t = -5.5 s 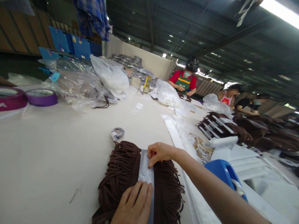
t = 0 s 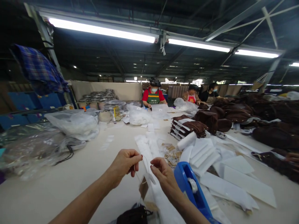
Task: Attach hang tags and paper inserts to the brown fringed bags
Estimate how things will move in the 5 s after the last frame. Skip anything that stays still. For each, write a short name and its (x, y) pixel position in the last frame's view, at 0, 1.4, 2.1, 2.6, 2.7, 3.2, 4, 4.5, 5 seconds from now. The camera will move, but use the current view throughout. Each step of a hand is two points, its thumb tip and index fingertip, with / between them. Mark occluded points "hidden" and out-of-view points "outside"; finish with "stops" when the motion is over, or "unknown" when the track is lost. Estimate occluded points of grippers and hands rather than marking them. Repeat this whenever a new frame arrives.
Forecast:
brown hang tag with paper insert and string: (145, 187) (147, 194) (130, 185) (112, 187) (116, 187) (110, 199) (133, 216) outside outside
brown hang tag with paper insert and string: (148, 193) (140, 184) (143, 197) (172, 153) (175, 154) (168, 158) hidden hidden hidden
left hand: (144, 155)/(140, 162) (138, 175)/(136, 181) (128, 168)/(127, 174) (120, 162)/(115, 171) (118, 163)/(115, 170) (122, 167)/(120, 170) (121, 180)/(116, 181) (93, 205)/(93, 205) (67, 212)/(69, 215)
right hand: (151, 166)/(151, 166) (150, 168)/(148, 178) (157, 162)/(153, 164) (172, 135)/(171, 136) (171, 138)/(171, 137) (106, 203)/(106, 186) (124, 223)/(125, 207) outside/(79, 206) (71, 211)/(74, 219)

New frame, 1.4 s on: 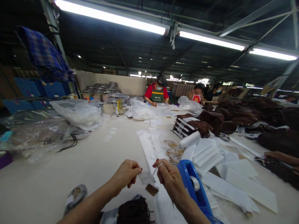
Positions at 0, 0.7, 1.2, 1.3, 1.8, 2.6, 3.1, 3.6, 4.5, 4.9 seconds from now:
brown hang tag with paper insert and string: (150, 187) (133, 177) (116, 178) (120, 178) (115, 189) (138, 207) outside (80, 223) (90, 199) (77, 206)
brown hang tag with paper insert and string: (147, 178) (150, 191) (177, 149) (179, 151) (175, 154) hidden hidden hidden hidden hidden
left hand: (142, 168)/(140, 174) (132, 160)/(130, 166) (125, 154)/(119, 162) (123, 155)/(119, 162) (128, 159)/(126, 162) (129, 173)/(122, 173) (100, 194)/(99, 194) (73, 197)/(74, 201) (74, 191)/(75, 198) (72, 190)/(69, 202)
right hand: (155, 162)/(152, 172) (162, 157)/(157, 159) (177, 131)/(176, 133) (176, 134)/(176, 134) (110, 192)/(111, 176) (127, 213)/(128, 198) (84, 216)/(85, 194) (76, 197)/(79, 204) (87, 186)/(84, 186) (73, 195)/(74, 201)

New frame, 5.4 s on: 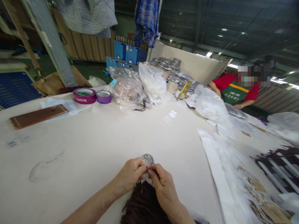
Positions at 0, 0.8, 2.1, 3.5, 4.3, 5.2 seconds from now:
left hand: (148, 166)/(144, 173) (142, 180)/(138, 181) (141, 170)/(138, 177) (130, 186)/(137, 189) (134, 182)/(137, 188) (133, 181)/(137, 186)
right hand: (149, 171)/(146, 175) (148, 179)/(147, 185) (146, 182)/(143, 187) (141, 179)/(139, 186) (141, 179)/(137, 184) (140, 179)/(136, 183)

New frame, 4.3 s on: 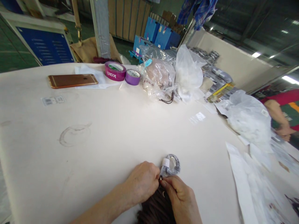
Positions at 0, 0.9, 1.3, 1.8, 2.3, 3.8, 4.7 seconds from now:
left hand: (153, 180)/(155, 186) (153, 178)/(155, 184) (151, 179)/(155, 186) (152, 180)/(155, 186) (152, 180)/(156, 187) (154, 177)/(154, 185) (145, 168)/(145, 172)
right hand: (163, 181)/(157, 183) (163, 181)/(156, 182) (166, 181)/(158, 182) (165, 181)/(160, 189) (165, 182)/(159, 188) (165, 184)/(160, 183) (159, 178)/(155, 173)

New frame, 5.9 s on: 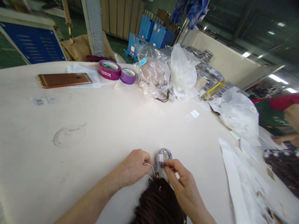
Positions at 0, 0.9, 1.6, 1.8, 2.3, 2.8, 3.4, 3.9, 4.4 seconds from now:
brown fringed bag: (158, 205) (158, 205) (158, 205) (158, 205) (158, 205) (158, 205) outside outside outside
coiled strap wrapped in plastic: (164, 157) (164, 157) (164, 157) (164, 157) (164, 157) (164, 157) (164, 157) (164, 157) (168, 162)
brown hang tag with paper insert and string: (178, 177) (176, 180) (167, 201) (162, 208) (149, 205) (145, 189) (119, 162) (130, 170) (124, 164)
left hand: (150, 168)/(152, 172) (159, 167)/(155, 167) (164, 192)/(164, 189) (161, 193)/(158, 189) (152, 212)/(143, 206) outside/(152, 219) (113, 178)/(118, 172) (142, 166)/(137, 159) (169, 165)/(158, 165)
right hand: (168, 167)/(163, 170) (179, 181)/(177, 184) (168, 193)/(162, 188) (163, 209)/(157, 196) (149, 207)/(149, 203) (154, 187)/(154, 197) (167, 213)/(158, 192) outside (167, 223)/(174, 199)

